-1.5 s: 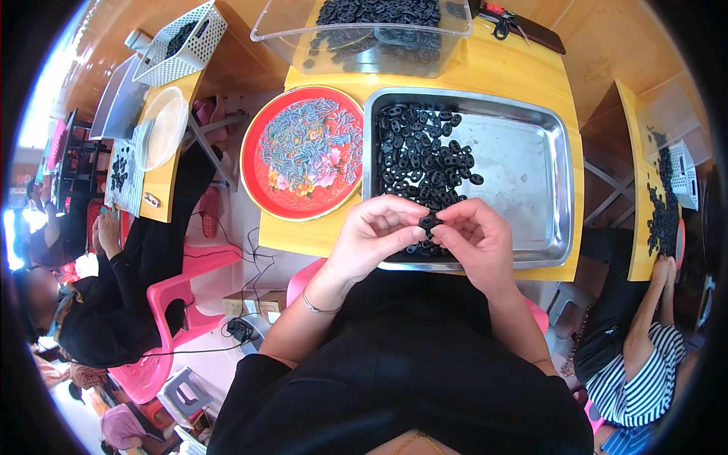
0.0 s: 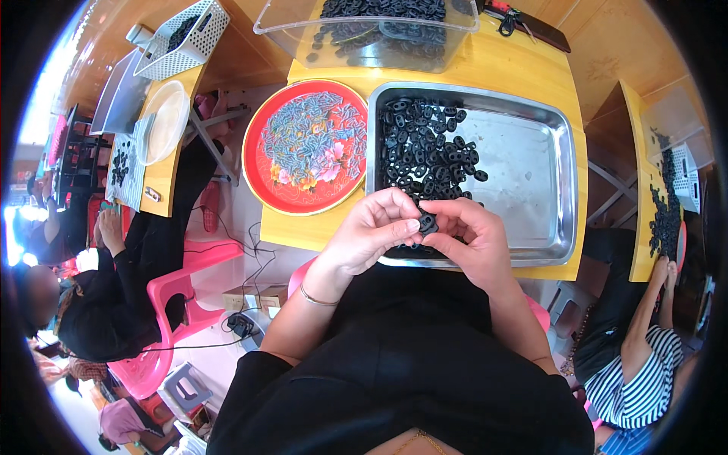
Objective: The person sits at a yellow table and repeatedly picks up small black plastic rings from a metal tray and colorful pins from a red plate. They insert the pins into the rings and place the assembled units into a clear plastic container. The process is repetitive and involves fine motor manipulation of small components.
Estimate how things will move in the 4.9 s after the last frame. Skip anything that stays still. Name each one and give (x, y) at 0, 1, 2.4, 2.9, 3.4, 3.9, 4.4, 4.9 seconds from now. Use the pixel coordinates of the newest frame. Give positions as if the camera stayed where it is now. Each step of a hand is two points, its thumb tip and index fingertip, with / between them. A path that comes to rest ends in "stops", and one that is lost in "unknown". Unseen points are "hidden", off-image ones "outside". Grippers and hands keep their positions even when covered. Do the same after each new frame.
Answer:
left hand: (413, 223)/(412, 215) (415, 229)/(403, 218) (334, 162)/(336, 158) (337, 163)/(337, 159) (327, 158)/(326, 157) (315, 159)/(317, 149) (314, 164)/(314, 138) (320, 172)/(308, 141)
right hand: (428, 239)/(427, 207) (421, 240)/(424, 220) (475, 211)/(470, 197) (476, 213)/(471, 200) (477, 213)/(473, 200) (477, 212)/(471, 200) (417, 198)/(411, 187) (331, 165)/(333, 162)

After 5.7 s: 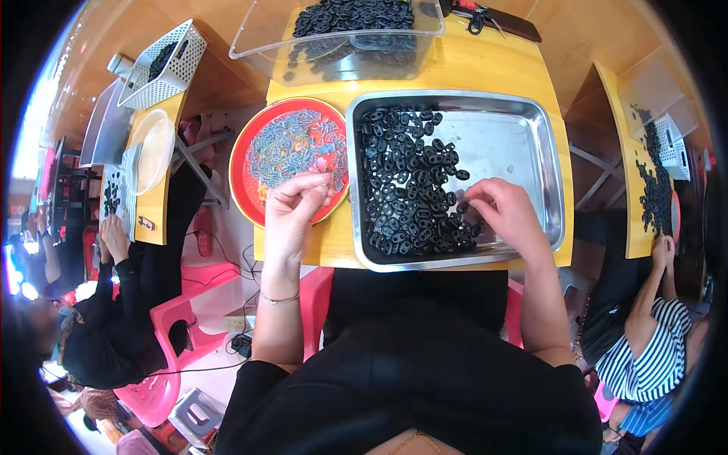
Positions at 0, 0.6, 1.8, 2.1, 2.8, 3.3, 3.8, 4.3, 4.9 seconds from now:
small black plastic ring: hidden (472, 221) (429, 215) (434, 211) (432, 210) (434, 213) (453, 204) (510, 192) (470, 202)
thin metal pin: (331, 180) (392, 211) (425, 216) (430, 212) (430, 213) (429, 214) (451, 206) (504, 197) (460, 203)
left hand: (321, 187)/(325, 176) (382, 210)/(383, 200) (418, 222)/(412, 196) (421, 213)/(417, 191) (423, 214)/(423, 212) (421, 215)/(422, 210) (441, 214)/(443, 209) (446, 202)/(450, 193) (428, 196)/(431, 183)
right hand: (476, 202)/(474, 197) (479, 222)/(479, 212) (434, 223)/(435, 212) (441, 215)/(438, 203) (441, 218)/(436, 206) (445, 215)/(440, 204) (464, 209)/(460, 196) (513, 198)/(511, 183) (471, 209)/(470, 193)

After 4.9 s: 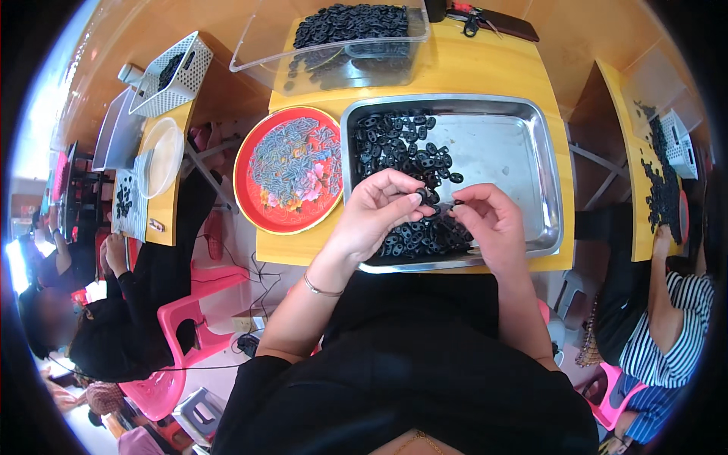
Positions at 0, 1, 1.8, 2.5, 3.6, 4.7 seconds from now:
small black plastic ring: (457, 204) (420, 217) (414, 223) (411, 233) (409, 233) hidden
black oval plastic ring: (427, 197) (411, 218) (407, 221) (407, 229) (408, 233) hidden
thin metal pin: (447, 205) (416, 220) hidden hidden hidden hidden
left hand: (415, 198)/(418, 186) (401, 224)/(401, 207) (398, 228)/(395, 214) (396, 231)/(398, 216) (398, 227)/(390, 205) (308, 192)/(311, 185)
right hand: (459, 210)/(457, 194) (424, 225)/(425, 212) (419, 230)/(422, 218) (412, 242)/(409, 216) (406, 249)/(399, 220) (486, 194)/(481, 182)

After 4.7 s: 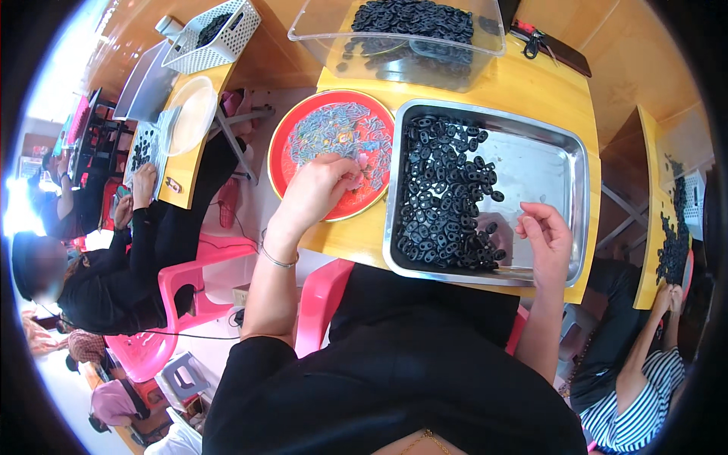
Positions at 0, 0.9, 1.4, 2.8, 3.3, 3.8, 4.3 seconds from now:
small black plastic ring: hidden hidden hidden hidden (468, 234) (456, 237) (457, 245)
thin metal pin: hidden hidden hidden (456, 230) (461, 233) (452, 237) (453, 245)
left hand: (349, 181)/(354, 175) (365, 188)/(361, 186) (407, 187)/(404, 181) (445, 234)/(448, 212) (450, 239)/(451, 215) (440, 243)/(436, 219) (444, 253)/(446, 228)
right hand: (526, 220)/(524, 207) (533, 214)/(530, 205) (528, 225)/(528, 216) (495, 248)/(497, 241) (474, 243)/(474, 229) (459, 245)/(461, 231) (462, 249)/(461, 239)

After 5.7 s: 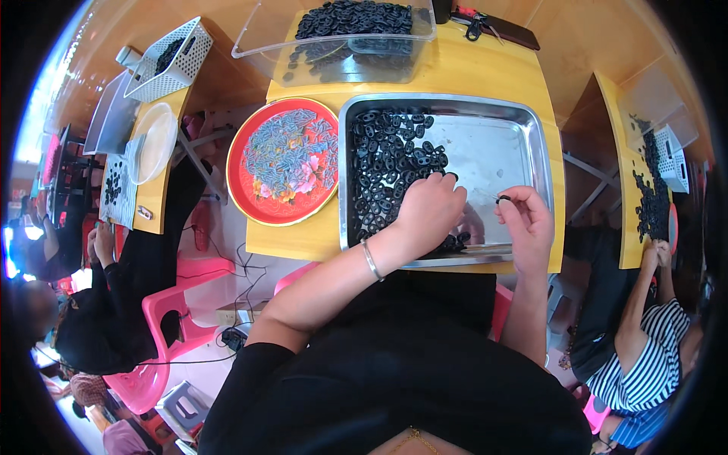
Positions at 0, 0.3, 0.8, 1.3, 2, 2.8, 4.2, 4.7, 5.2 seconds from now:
small black plastic ring: (503, 199) (499, 202) (471, 220) (445, 225) (439, 219) (423, 207) (415, 204) (415, 202) (411, 206)
black oval plastic ring: (452, 176) (446, 185) (431, 205) (424, 216) (418, 211) (398, 188) (401, 195) (404, 201) (403, 203)
thin metal pin: (497, 204) (493, 206) (464, 224) (437, 230) (430, 221) (414, 207) (407, 203) hidden hidden
left hand: (454, 214)/(453, 201) (453, 209)/(454, 199) (425, 212)/(424, 194) (411, 230)/(411, 207) (407, 220)/(406, 202) (387, 198)/(382, 185) (388, 203)/(386, 189) (396, 209)/(389, 198) (395, 212)/(388, 202)
right hand: (502, 205)/(501, 196) (498, 208)/(498, 200) (468, 227)/(468, 214) (443, 234)/(445, 215) (435, 226)/(441, 213) (422, 214)/(426, 202) (413, 210)/(419, 199) (415, 210)/(421, 198) (411, 214)/(417, 202)

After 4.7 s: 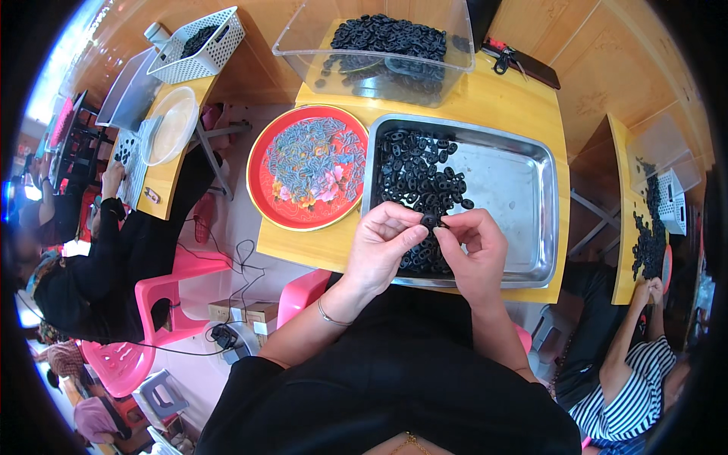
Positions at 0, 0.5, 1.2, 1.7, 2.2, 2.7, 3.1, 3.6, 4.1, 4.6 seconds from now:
small black plastic ring: (439, 224) (435, 228) (432, 228) (431, 231) (422, 235) (406, 224) (411, 225) (417, 226) (415, 235) (414, 239)
black oval plastic ring: (429, 222) (428, 224) (428, 225) (427, 228) (419, 226) (406, 220) (410, 221) (416, 223) (414, 231) (413, 237)
left hand: (420, 228)/(415, 217) (419, 231)/(414, 222) (418, 234)/(413, 224) (417, 236)/(414, 227) (405, 229)/(407, 220) (395, 223)/(394, 215) (400, 225)/(398, 218) (407, 227)/(405, 218) (404, 233)/(399, 215) (403, 236)/(398, 217)
right hand: (438, 231)/(445, 221) (434, 235)/(441, 225) (433, 237)/(441, 229) (431, 239)/(441, 232) (422, 247)/(429, 210) outside unknown

